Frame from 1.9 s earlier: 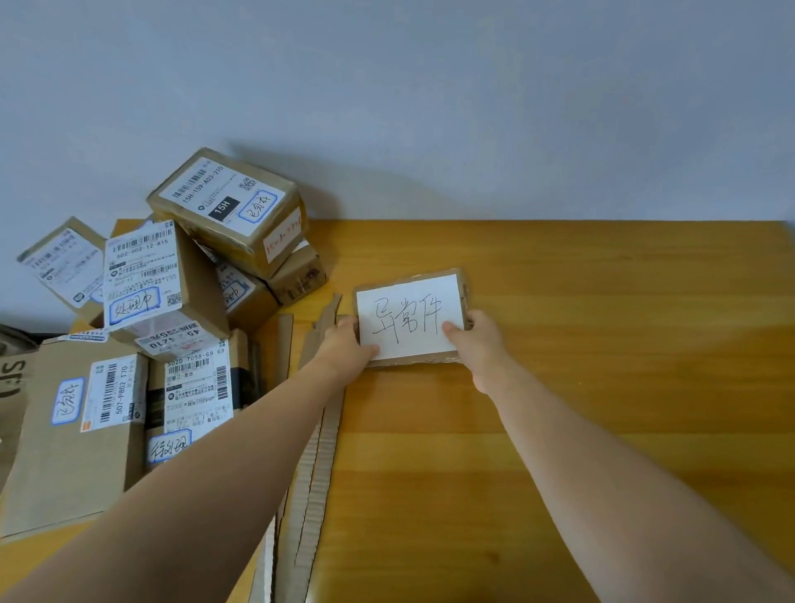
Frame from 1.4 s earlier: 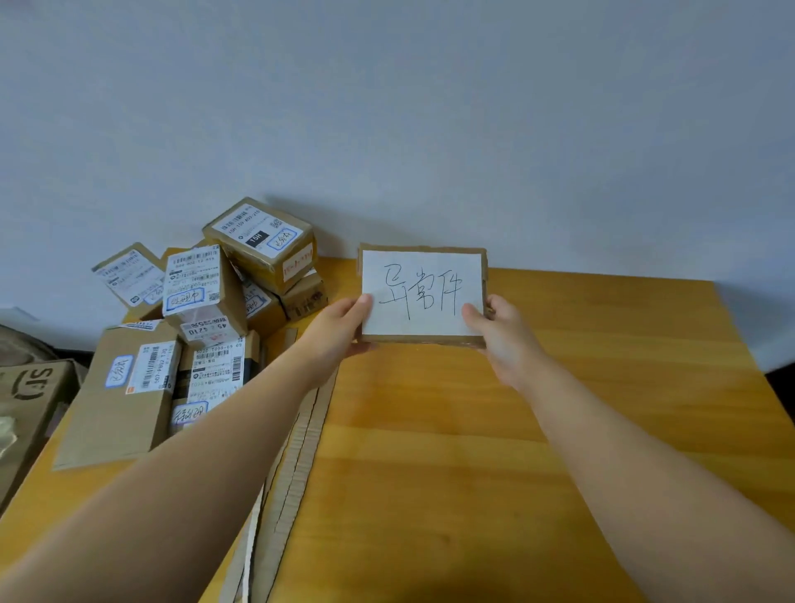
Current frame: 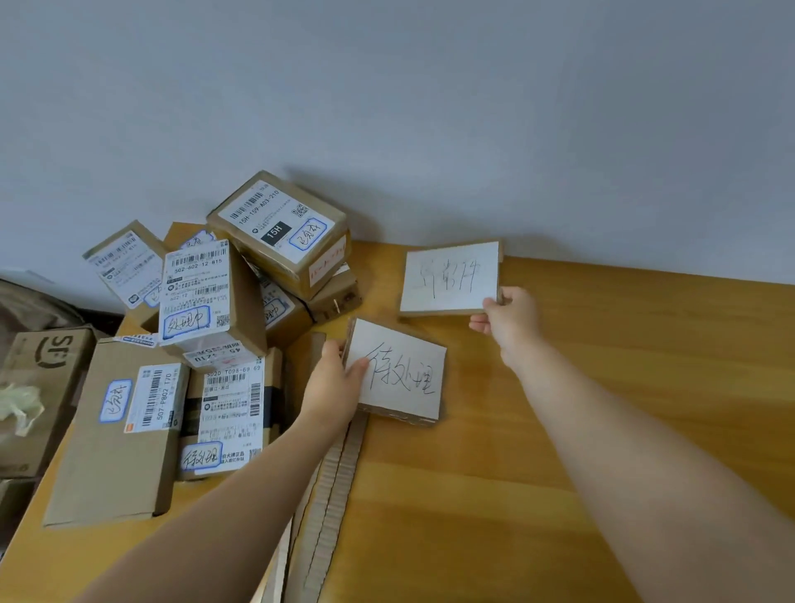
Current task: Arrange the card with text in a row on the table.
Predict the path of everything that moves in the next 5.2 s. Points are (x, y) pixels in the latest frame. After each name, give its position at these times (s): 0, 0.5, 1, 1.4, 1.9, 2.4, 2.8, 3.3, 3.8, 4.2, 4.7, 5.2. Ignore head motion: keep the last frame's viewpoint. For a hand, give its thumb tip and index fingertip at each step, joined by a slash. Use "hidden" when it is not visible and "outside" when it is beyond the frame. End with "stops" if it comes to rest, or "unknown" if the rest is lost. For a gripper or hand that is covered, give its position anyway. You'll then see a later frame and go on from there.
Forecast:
card reading 异常件: (451, 279) (453, 280) (470, 280) stops
card reading 待处理: (396, 370) (402, 338) (417, 332) (418, 331) (418, 325) (538, 365) (579, 366) (613, 335) (609, 301) (598, 293) stops
card reading 处理中: hidden hidden hidden hidden hidden hidden hidden (669, 445) (660, 359) (677, 335) (677, 333) (763, 346)
left hand: (361, 354)/(348, 344) (368, 323)/(351, 310) (383, 319)/(366, 314) (384, 318)/(365, 311) (379, 318)/(363, 312) (491, 373)/(471, 373) (510, 371)/(506, 363) (474, 366)/(466, 364) (498, 349)/(490, 348) (513, 335)/(509, 336) (510, 337)/(508, 338) (520, 319)/(511, 315)
right hand: (491, 301)/(490, 293) (489, 300)/(487, 307) (500, 295)/(509, 310) (500, 297)/(517, 309) (509, 293)/(518, 295) (596, 384)/(610, 370) (629, 382)/(635, 375) (666, 363)/(665, 349) (652, 321)/(644, 317) (623, 307)/(633, 312) (617, 306)/(644, 306) (658, 304)/(657, 306)

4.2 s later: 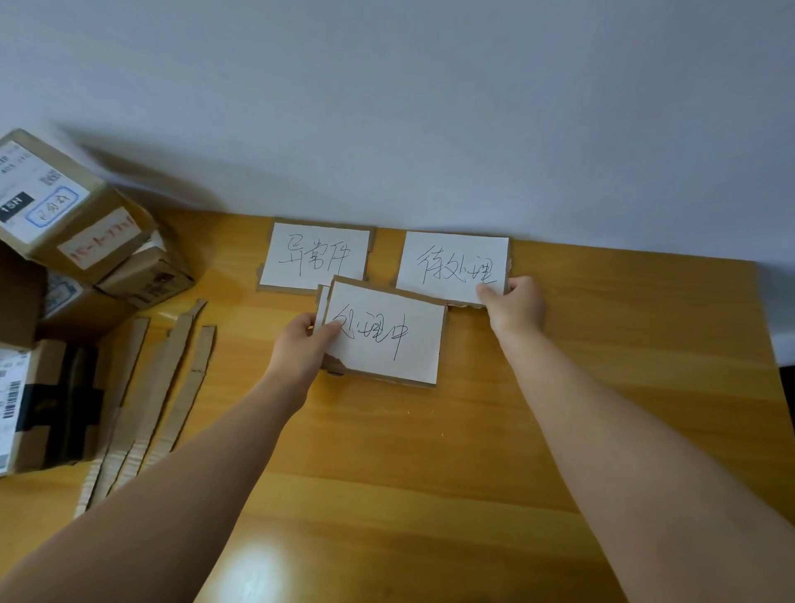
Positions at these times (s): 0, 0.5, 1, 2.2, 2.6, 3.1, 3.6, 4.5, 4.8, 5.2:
card reading 处理中: (385, 332) (379, 332) (365, 307) (669, 373) (624, 316) (601, 298) (593, 285) (585, 283) stops
card reading 已完成: hidden hidden hidden (450, 382) (470, 361) (478, 330) (494, 325) (577, 301) (681, 314) (707, 335)
left hand: (337, 319)/(337, 320) (329, 322)/(331, 322) (302, 305)/(303, 298) (418, 410)/(418, 405) (447, 365)/(445, 364) (461, 317)/(458, 318) (477, 311)/(474, 311) (569, 333)/(566, 324) (690, 351)/(683, 338) (613, 356)/(598, 315)
right hand: (482, 283)/(496, 288) (477, 282)/(509, 282) (481, 283)/(488, 285) (728, 397)/(733, 380) (670, 359)/(675, 324) (626, 306)/(643, 309) (616, 288)/(645, 302) (711, 353)/(689, 352) (789, 391)/outside (782, 379)/outside

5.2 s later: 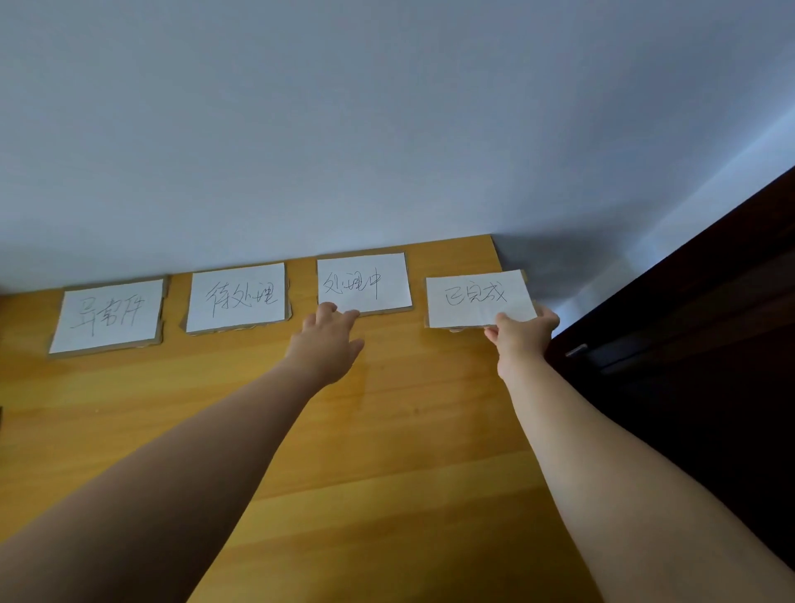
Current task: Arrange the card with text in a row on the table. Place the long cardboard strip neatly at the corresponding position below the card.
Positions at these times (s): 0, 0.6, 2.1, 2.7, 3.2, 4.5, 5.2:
card reading 已完成: (479, 300) (477, 280) (473, 254) stops
cardboard strip with torn pointed tip: outside outside outside outside outside (4, 526) hidden
left hand: (362, 336)/(354, 305) (369, 336)/(362, 301) outside outside outside outside outside
right hand: (497, 320)/(531, 308) (430, 322)/(446, 295) (109, 386)/(123, 389) outside outside outside outside

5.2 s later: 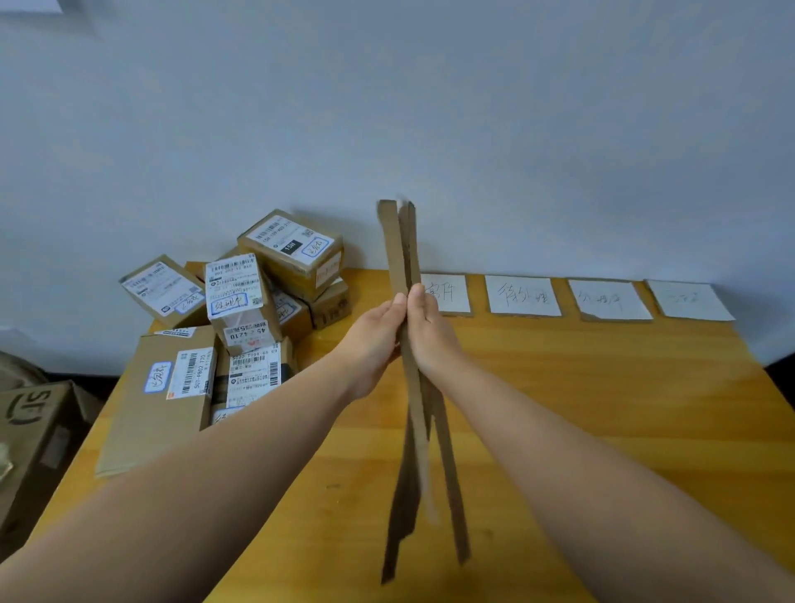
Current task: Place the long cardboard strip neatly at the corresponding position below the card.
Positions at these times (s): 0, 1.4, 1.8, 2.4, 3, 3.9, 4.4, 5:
thin white-edged cardboard strip: (416, 367) (382, 347) (401, 340) (389, 429) (385, 420) (410, 406) stops
plain cardboard strip: hidden hidden (343, 368) (335, 397) (347, 412) (388, 345) (496, 377) (489, 432)
cardboard strip with torn pointed tip: hidden hidden (324, 371) (314, 396) (325, 401) (383, 346) (466, 384) (415, 390)
dark cardboard strip: hidden hidden (300, 409) (296, 424) (310, 421) (368, 372) (455, 418) (401, 414)
left hand: (404, 294)/(427, 301) (385, 310)/(403, 315) (333, 303)/(343, 310) (326, 337)/(335, 339) (335, 340)/(342, 343) (385, 284)/(395, 292) (448, 327)/(451, 331) (414, 340)/(417, 345)
right hand: (415, 281)/(405, 290) (383, 301)/(388, 304) (406, 292)/(405, 308) (395, 379)/(389, 379) (388, 366)/(392, 369) (387, 312)/(396, 309) (517, 347)/(519, 346) (492, 379)/(499, 383)

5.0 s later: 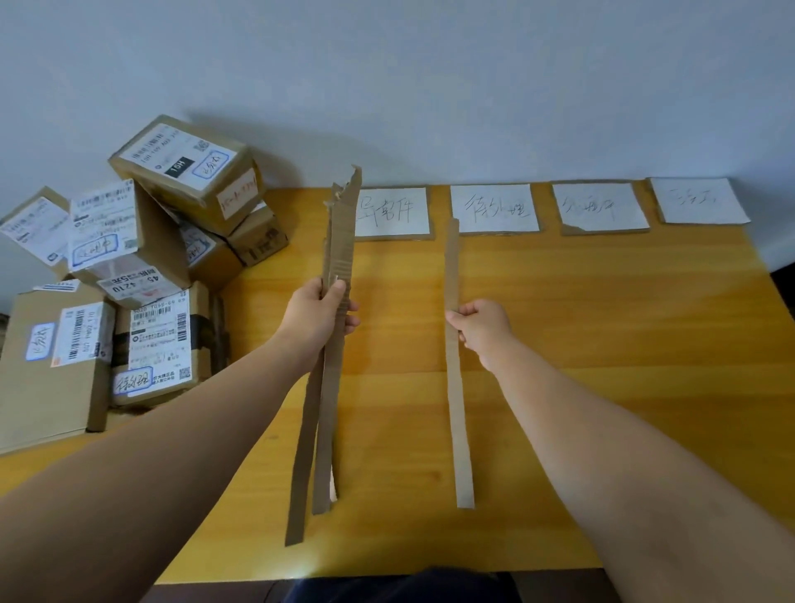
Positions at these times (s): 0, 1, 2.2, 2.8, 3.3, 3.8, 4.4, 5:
cardboard strip with torn pointed tip: (333, 342) (361, 343) (597, 266) (567, 344) (552, 361) (556, 362) (558, 353) (558, 353)
dark cardboard strip: (314, 373) (341, 363) (623, 323) (529, 343) (517, 354) (519, 358) (579, 321) (746, 373)
left hand: (340, 278)/(346, 283) (365, 271)/(371, 282) (662, 255)/(661, 266) (532, 263)/(543, 272) (514, 272)/(526, 285) (513, 291)/(516, 282) (572, 258)/(564, 264) (655, 323)/(617, 296)
right hand: (447, 313)/(454, 318) (451, 306)/(463, 313) (645, 295)/(650, 304) (584, 319)/(597, 325) (560, 319)/(571, 325) (565, 320)/(580, 322) (586, 279)/(568, 301) (745, 297)/(736, 299)

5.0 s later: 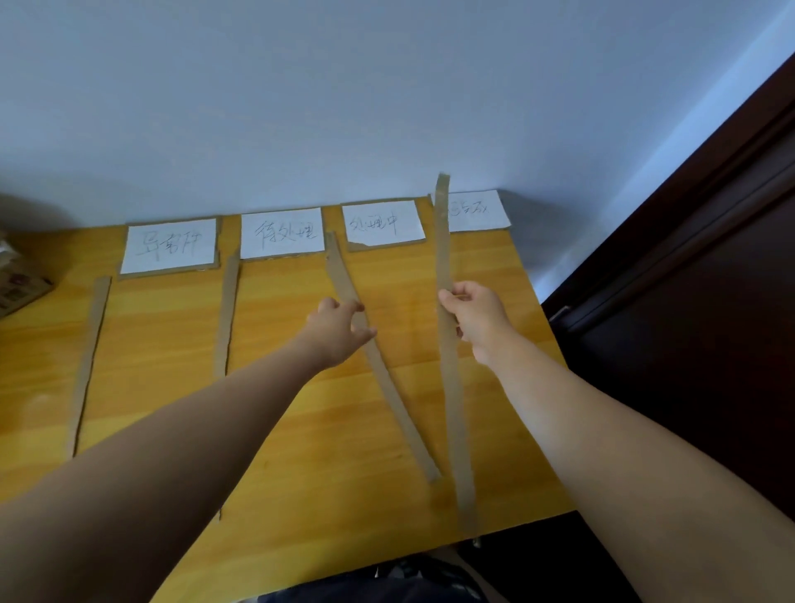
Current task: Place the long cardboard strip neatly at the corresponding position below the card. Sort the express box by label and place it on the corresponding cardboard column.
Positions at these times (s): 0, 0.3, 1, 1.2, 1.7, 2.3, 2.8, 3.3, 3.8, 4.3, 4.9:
cardboard strip with torn pointed tip: (374, 357) (370, 358) (349, 376) (349, 374) (349, 370) (348, 334) stops
dark cardboard strip: (450, 361) (470, 358) (465, 373) (464, 368) (465, 363) (441, 314) stops
left hand: (376, 326)/(359, 304) (391, 346)/(359, 310) (368, 364)/(344, 310) (367, 368)/(345, 309) (371, 348)/(345, 299) (272, 318)/(253, 276) outside outside outside outside outside
right hand: (441, 293)/(438, 295) (456, 313)/(455, 317) (455, 330)/(448, 301) (458, 327)/(448, 296) (453, 318)/(447, 292) (358, 294)/(367, 286) (118, 311)/(134, 308) outside outside outside outside

